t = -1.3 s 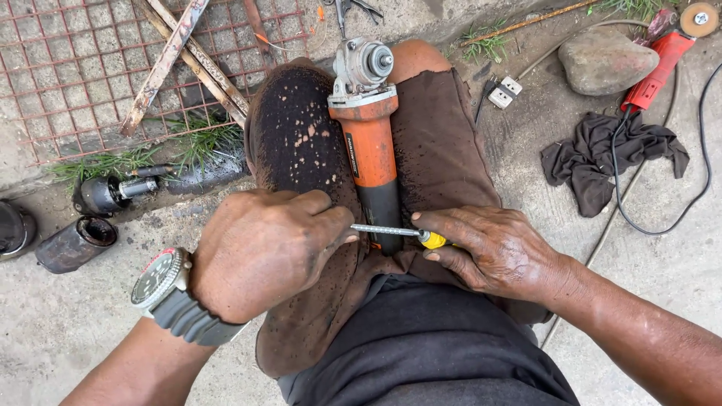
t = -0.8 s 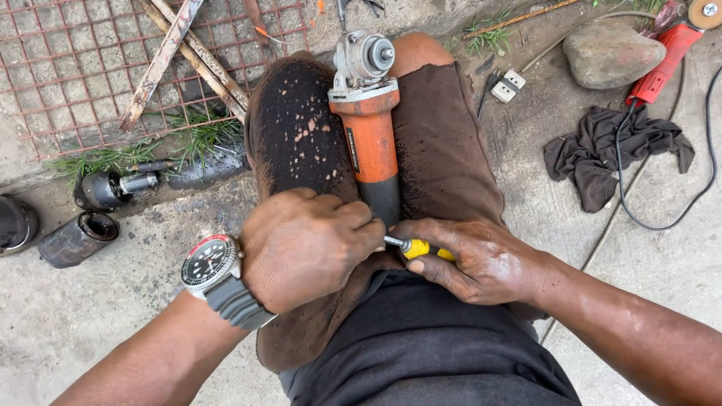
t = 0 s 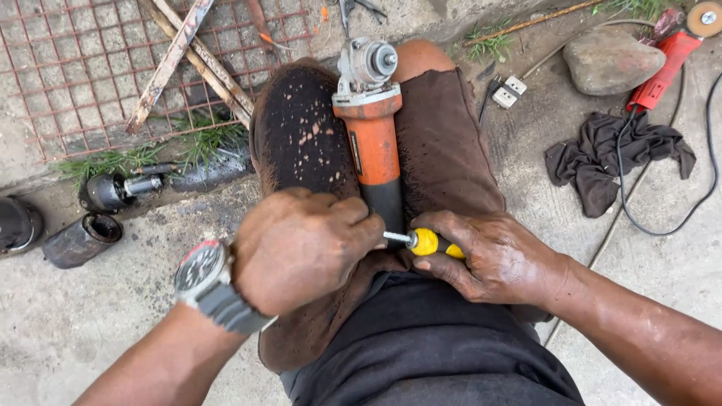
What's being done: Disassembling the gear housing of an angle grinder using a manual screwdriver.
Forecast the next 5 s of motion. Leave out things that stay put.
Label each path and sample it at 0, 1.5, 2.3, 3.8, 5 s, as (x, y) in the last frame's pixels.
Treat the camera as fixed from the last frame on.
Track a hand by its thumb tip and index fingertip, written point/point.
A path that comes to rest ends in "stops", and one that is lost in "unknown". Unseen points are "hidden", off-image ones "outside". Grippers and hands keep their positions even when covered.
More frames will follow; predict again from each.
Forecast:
orange and black angle grinder: (373, 144) (377, 149) (382, 155) (397, 161) (399, 161)
yellow and black screwdriver: (426, 242) (513, 154) (536, 112) (511, 112) (500, 95)
dark round metal spindle flange: (384, 60) (385, 68) (392, 71) (417, 79) (411, 77)
left hand: (365, 236)/(356, 237) (391, 119)/(351, 41) (399, 121)/(356, 43) (412, 126)/(367, 85) (408, 120)/(363, 84)
right hand: (424, 266)/(421, 230) (535, 186)/(542, 152) (584, 142)/(570, 87) (552, 131)/(541, 109) (540, 106)/(539, 80)

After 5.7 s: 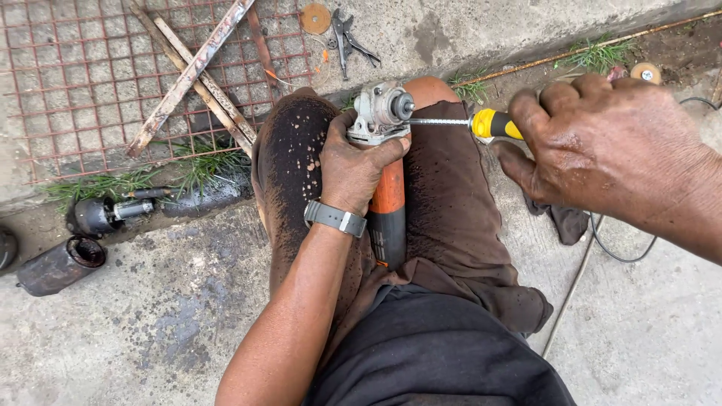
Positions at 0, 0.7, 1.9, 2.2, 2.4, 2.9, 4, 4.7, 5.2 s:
orange and black angle grinder: (388, 180) (343, 172) (338, 163) (336, 155) (337, 151) (337, 138) (327, 131) stops
yellow and black screwdriver: (492, 124) (423, 87) outside outside outside outside outside outside outside
dark round metal spindle flange: (402, 106) (323, 83) (327, 91) (324, 80) (323, 75) (327, 57) (312, 46) stops
left hand: (399, 146)/(355, 114) (330, 119)/(309, 108) (336, 123)/(301, 112) (334, 113)/(301, 100) (335, 110)/(301, 93) (339, 97)/(306, 84) (324, 85)/(288, 74) stops
right hand: (516, 144)/(553, 109) (465, 70)/(493, 5) (425, 18)/outside outside (436, 32)/outside outside outside outside outside

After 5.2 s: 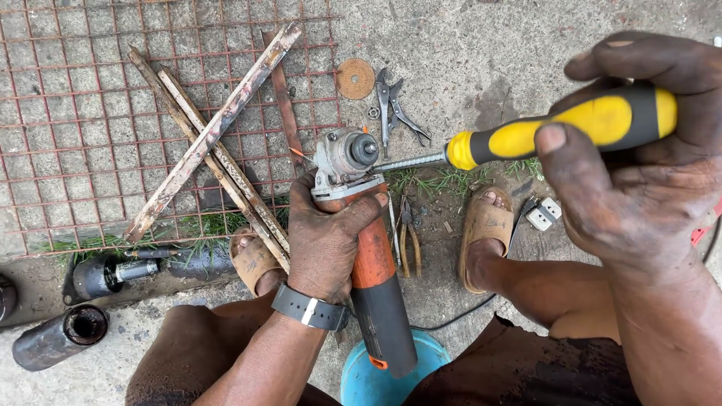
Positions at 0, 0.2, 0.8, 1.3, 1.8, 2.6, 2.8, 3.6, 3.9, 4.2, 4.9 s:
orange and black angle grinder: (371, 248) (371, 248) (372, 249) (366, 240) (369, 257) (389, 265) (383, 264) (384, 248) (385, 244) (383, 243) (376, 248)
yellow and black screwdriver: (502, 142) (499, 135) (514, 138) (520, 68) (439, 101) stops
dark round metal spindle flange: (363, 149) (362, 147) (363, 146) (339, 139) (358, 149) (402, 165) (408, 156) (430, 132) (429, 122) (425, 125) (433, 147)
left hand: (375, 206)/(333, 169) (374, 203)/(330, 167) (375, 204)/(334, 166) (359, 193)/(319, 170) (368, 202)/(334, 169) (418, 222)/(347, 164) (416, 220)/(335, 155) (400, 212)/(384, 183) (395, 211)/(382, 174) (393, 212)/(378, 178) (398, 215)/(402, 201)
right hand: (551, 129)/(629, 57) (541, 138)/(645, 34) (587, 117)/(657, 57) (557, 56)/(586, 49) (475, 116)/(484, 103) (415, 187)/(412, 176) (428, 180)/(422, 180) (431, 161)/(434, 160) (430, 156)/(437, 157) (422, 159)/(430, 159) (417, 165)/(426, 156)

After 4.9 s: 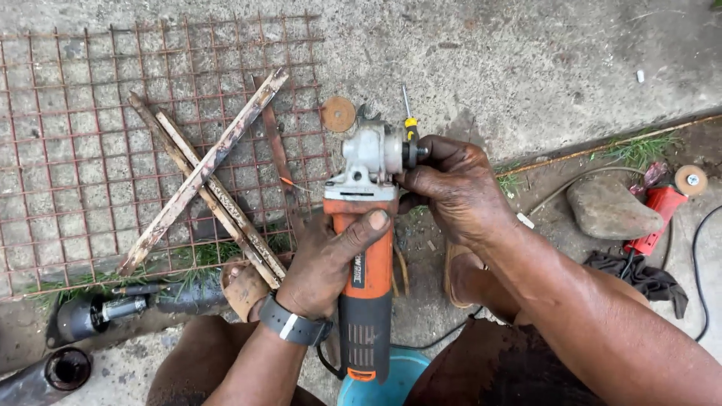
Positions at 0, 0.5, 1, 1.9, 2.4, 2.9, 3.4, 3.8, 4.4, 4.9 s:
orange and black angle grinder: (367, 246) (371, 243) (370, 244) (314, 230) (340, 216) (367, 221) (374, 217) (380, 212) (382, 214) (319, 256)
yellow and black screwdriver: (411, 125) (411, 125) (411, 125) (411, 125) (411, 125) (411, 125) (411, 125) (411, 125) (411, 125) (416, 141)
dark round metal spindle flange: (410, 155) (420, 149) (410, 147) (306, 135) (334, 112) (397, 128) (427, 147) (441, 145) (438, 148) (282, 170)
left hand: (384, 213)/(386, 205) (384, 218)/(386, 208) (365, 202)/(376, 207) (293, 220)/(322, 215) (345, 217)/(352, 211) (400, 241)/(361, 203) (405, 237)/(359, 197) (411, 230)/(365, 189) (411, 231)/(375, 192) (327, 265)/(355, 250)
right hand: (398, 171)/(404, 164) (406, 169)/(404, 152) (403, 169)/(403, 158) (422, 124)/(419, 120) (434, 100)/(431, 97) (401, 167)/(403, 168) (419, 177)/(420, 179) (431, 173)/(433, 178) (427, 170)/(428, 174) (414, 160)/(432, 156)

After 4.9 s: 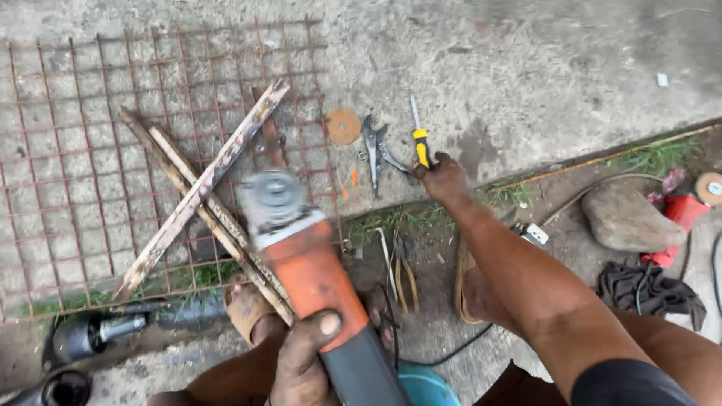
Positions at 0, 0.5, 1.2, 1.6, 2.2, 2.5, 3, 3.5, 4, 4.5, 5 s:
orange and black angle grinder: (318, 290) (333, 252) (346, 276) (359, 268) (361, 268) (350, 261) (351, 258) (348, 258) (347, 257) (342, 256) (334, 255)
yellow and black screwdriver: (421, 140) (481, 65) (528, 217) (515, 216) (526, 213) (517, 224) (515, 213) (508, 210) (516, 205) (510, 207) (556, 206)
dark round metal spindle flange: (275, 194) (325, 139) (346, 169) (363, 163) (379, 165) (371, 168) (375, 167) (367, 168) (367, 167) (358, 164) (331, 162)
left hand: (327, 302)/(359, 279) (354, 290)/(328, 235) (385, 304)/(330, 232) (399, 305)/(353, 244) (403, 307)/(351, 237) (392, 296)/(339, 241) (391, 292)/(332, 231) (389, 291)/(339, 236) (390, 291)/(343, 239) (381, 289)/(333, 238) (367, 283)/(319, 233)
right hand: (419, 161)/(438, 156) (500, 99)/(512, 86) (654, 211)/(673, 168) (629, 213)/(662, 174) (646, 209)/(672, 166) (639, 254)/(657, 192) (620, 203)/(676, 130) (596, 218)/(672, 122) (611, 178)/(663, 117) (581, 208)/(673, 125) (567, 176)/(630, 115)

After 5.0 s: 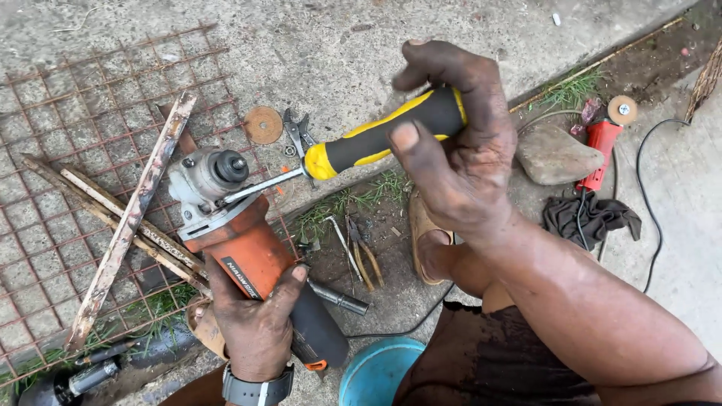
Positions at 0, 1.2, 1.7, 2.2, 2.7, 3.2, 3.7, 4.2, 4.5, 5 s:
orange and black angle grinder: (257, 257) (274, 257) (274, 260) (284, 264) (295, 279) (292, 210) (276, 187) (255, 234) (263, 255) (264, 273)
yellow and black screwdriver: (342, 152) (368, 149) (365, 150) (361, 139) (394, 105) (356, 117) (356, 117) (356, 117) (356, 117) (348, 118)
dark round metal spindle flange: (230, 168) (267, 163) (266, 166) (253, 168) (295, 202) (314, 175) (326, 159) (334, 148) (351, 130) (318, 117)
left hand: (296, 275)/(239, 239) (319, 275)/(267, 242) (317, 277)/(271, 244) (309, 279)/(276, 240) (322, 309)/(285, 244) (298, 234)/(249, 175) (267, 203)/(256, 150) (287, 255)/(252, 219) (292, 278)/(262, 245) (284, 297)/(265, 267)
right hand: (397, 127)/(419, 59) (432, 109)/(459, 40) (423, 114)/(443, 81) (424, 108)/(445, 82) (409, 110)/(418, 108) (342, 145)/(313, 152) (323, 160)/(298, 165) (334, 148)/(315, 157) (346, 134)/(329, 138) (332, 140)/(327, 142)

